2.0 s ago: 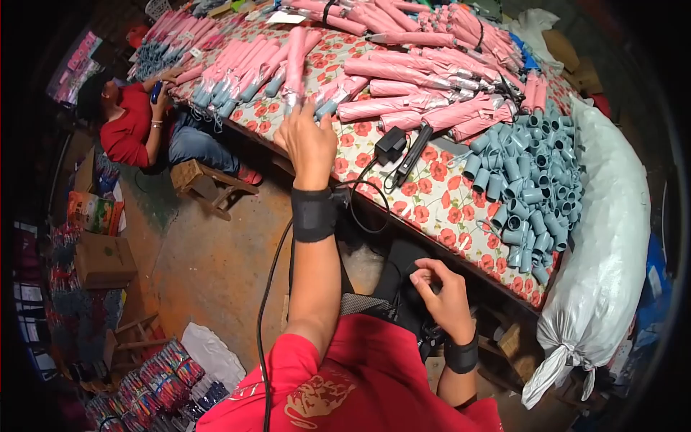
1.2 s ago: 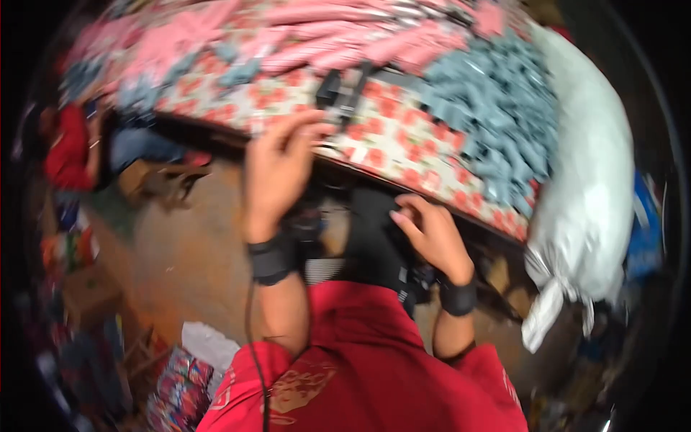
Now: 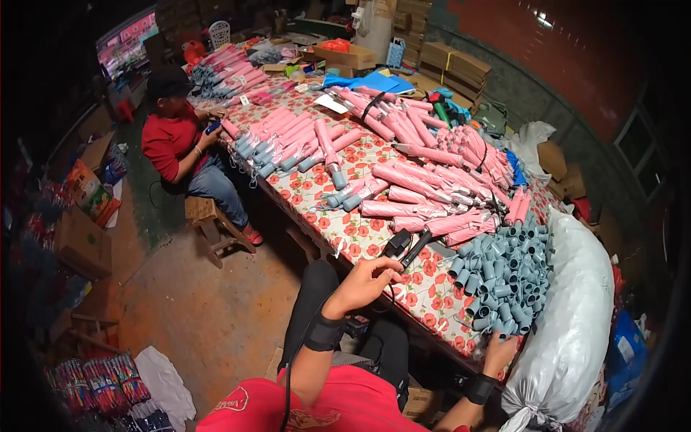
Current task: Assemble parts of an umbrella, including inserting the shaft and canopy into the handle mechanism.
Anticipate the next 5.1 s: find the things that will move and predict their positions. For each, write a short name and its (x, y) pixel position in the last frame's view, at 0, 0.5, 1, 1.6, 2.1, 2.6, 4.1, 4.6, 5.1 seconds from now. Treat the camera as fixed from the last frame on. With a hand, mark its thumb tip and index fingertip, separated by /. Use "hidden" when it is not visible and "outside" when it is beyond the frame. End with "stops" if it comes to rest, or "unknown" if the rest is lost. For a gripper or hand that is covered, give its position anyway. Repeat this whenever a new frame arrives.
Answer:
gray-blue umbrella handle: hidden (457, 317) (426, 286) (415, 275) (406, 268) (393, 260) (369, 283) (399, 314) (415, 339)
left hand: (390, 275)/(400, 272) (417, 304)/(427, 286) (426, 311)/(430, 290) (417, 298)/(420, 279) (412, 288)/(414, 276) (398, 276)/(401, 269) (381, 298)/(384, 283) (417, 331)/(409, 325) (420, 337)/(426, 342)
right hand: (501, 330)/(508, 337) (461, 319)/(467, 309) (423, 320)/(427, 304) (418, 315)/(417, 310) (422, 316)/(422, 314) (417, 318)/(416, 316) (521, 278)/(515, 262) unknown

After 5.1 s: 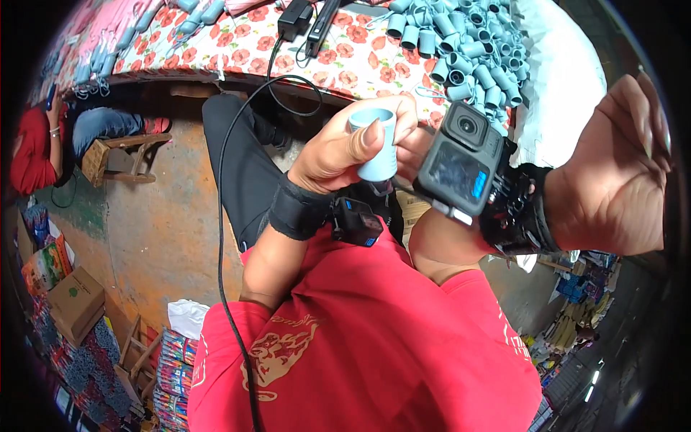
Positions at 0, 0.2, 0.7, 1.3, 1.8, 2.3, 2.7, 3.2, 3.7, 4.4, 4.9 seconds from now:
gray-blue umbrella handle: (374, 143) (375, 148) (376, 146) (364, 103) (253, 84) (251, 77) (237, 79) (326, 101) (258, 103) (177, 107) (343, 108)
pink folded umbrella with metal shaft: outside outside outside outside outside outside outside (480, 1) (256, 24) (157, 62) (611, 66)
left hand: (382, 138)/(396, 139) (378, 146)/(394, 145) (385, 138)/(399, 138) (408, 125)/(390, 116) (290, 88)/(279, 73) (278, 84)/(270, 63) (273, 83)/(260, 69) (369, 118)/(361, 92) (324, 103)/(316, 81) (215, 68)/(207, 58) (371, 128)/(372, 100)

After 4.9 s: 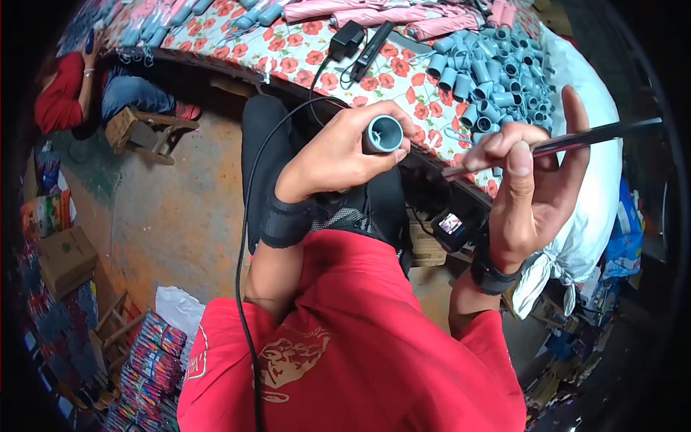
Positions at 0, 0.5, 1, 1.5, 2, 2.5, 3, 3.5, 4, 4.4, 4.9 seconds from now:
gray-blue umbrella handle: (383, 135) (402, 153) (406, 147) (402, 137) (392, 128) (378, 114) (380, 116) (393, 124) (389, 129) (404, 136) (350, 113)
pink folded umbrella with metal shaft: (615, 131) (592, 107) (589, 97) (601, 86) (614, 65) (600, 37) (606, 41) (597, 43) (525, 48) (504, 107) hidden
left hand: (405, 158)/(411, 133) (403, 171)/(414, 147) (399, 167)/(427, 130) (397, 161)/(420, 129) (391, 147)/(406, 115) (377, 133)/(383, 99) (380, 137)/(387, 112) (389, 146)/(403, 119) (389, 147)/(396, 127) (409, 145)/(415, 132) (364, 125)/(370, 110)
right hand: (528, 149)/(556, 91) (457, 135)/(492, 86) (425, 141)/(448, 116) (431, 131)/(453, 104) (424, 117)/(432, 90) (408, 102)/(414, 85) (403, 105)/(414, 82) (412, 107)/(423, 98) (425, 101)/(423, 87) (447, 111)/(439, 103) (598, 153)/(566, 113)

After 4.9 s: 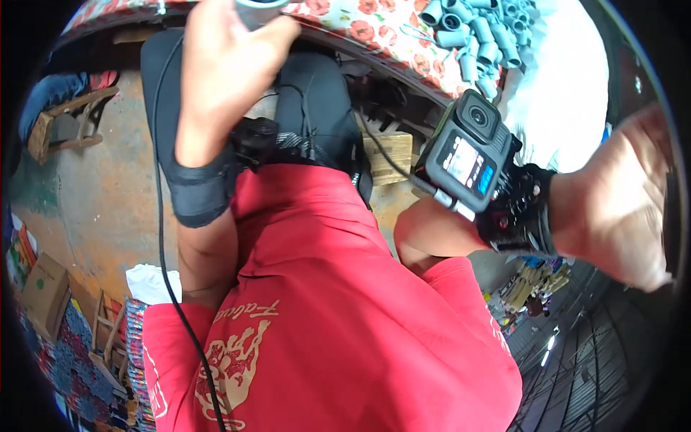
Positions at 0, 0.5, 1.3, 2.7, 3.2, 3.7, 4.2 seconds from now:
gray-blue umbrella handle: (259, 10) (255, 15) (279, 18) (318, 43) (325, 45) (316, 42) (322, 52)
left hand: (283, 22)/(289, 0) (290, 17)/outside (306, 30)/(311, 5) (326, 62)/(341, 32) (329, 64)/(347, 32) (320, 66)/(339, 35) (330, 78)/(350, 42)
right hand: (645, 104)/(599, 32) (611, 82)/(570, 28) (532, 55)/(508, 23) outside outside (376, 13)/outside (379, 30)/outside

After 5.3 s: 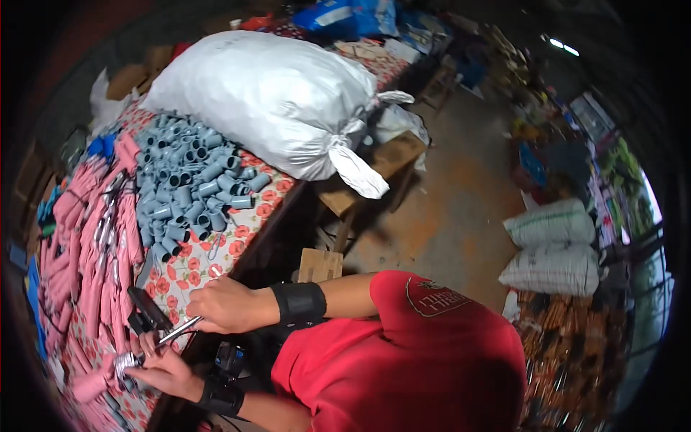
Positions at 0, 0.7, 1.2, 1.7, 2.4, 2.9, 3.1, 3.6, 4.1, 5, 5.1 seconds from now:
gray-blue umbrella handle: (213, 314) (221, 333) (218, 323) (221, 326) (230, 293) (189, 338) (181, 351) (181, 358) (158, 383) (111, 426) (111, 426)
pink folded umbrella with metal shaft: (111, 374) (88, 389) (88, 378) (86, 376) (114, 376) (139, 363) (138, 376) (137, 381) (106, 369) outside outside
left hand: (125, 359)/(135, 338) (97, 387)/(122, 383) (97, 389)/(120, 384) (99, 390)/(123, 386) (142, 351)/(141, 330) (181, 318)/(193, 296) (173, 337)/(180, 305) (176, 338)/(183, 317) (165, 361)/(160, 367) (132, 361)/(126, 354) (93, 365)/(89, 358)
right hand: (205, 325)/(197, 311) (215, 344)/(215, 324) (208, 344)/(215, 330) (214, 347)/(220, 332) (243, 293)/(242, 292) (203, 309)/(209, 309) (196, 313)/(202, 317) (190, 323)/(192, 326) (217, 329)/(216, 327) (221, 329)/(218, 325) (204, 325)/(201, 320)

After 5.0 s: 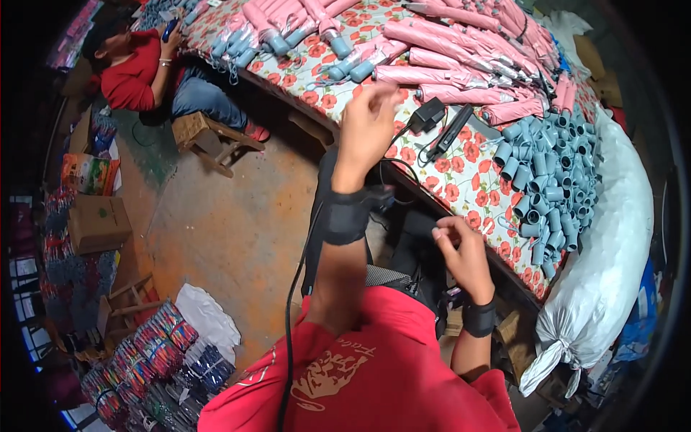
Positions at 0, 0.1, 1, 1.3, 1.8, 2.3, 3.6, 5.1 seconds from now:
gray-blue umbrella handle: (278, 44) (278, 44) (251, 43) (257, 47) (268, 41) stops
pink folded umbrella with metal shaft: (257, 18) (257, 18) (247, 19) (264, 23) (290, 22) stops
pink folded umbrella with gray-blue handle: (322, 18) (322, 18) (322, 18) (322, 18) (322, 18) (351, 38) (416, 48) (416, 48)
left hand: (392, 103)/(397, 93) (390, 39)/(397, 33) (266, 43)/(238, 51) (279, 50)/(260, 51) (312, 43)/(285, 38) (333, 50)/(311, 35) (416, 138)/(393, 99) (421, 127)/(409, 123)
right hand: (438, 237)/(440, 231) (449, 222)/(450, 216) (453, 231)/(451, 225) (449, 226)/(448, 221) (444, 228)/(445, 222) (444, 230)/(446, 223) (446, 223)/(446, 217) (434, 143)/(444, 132)

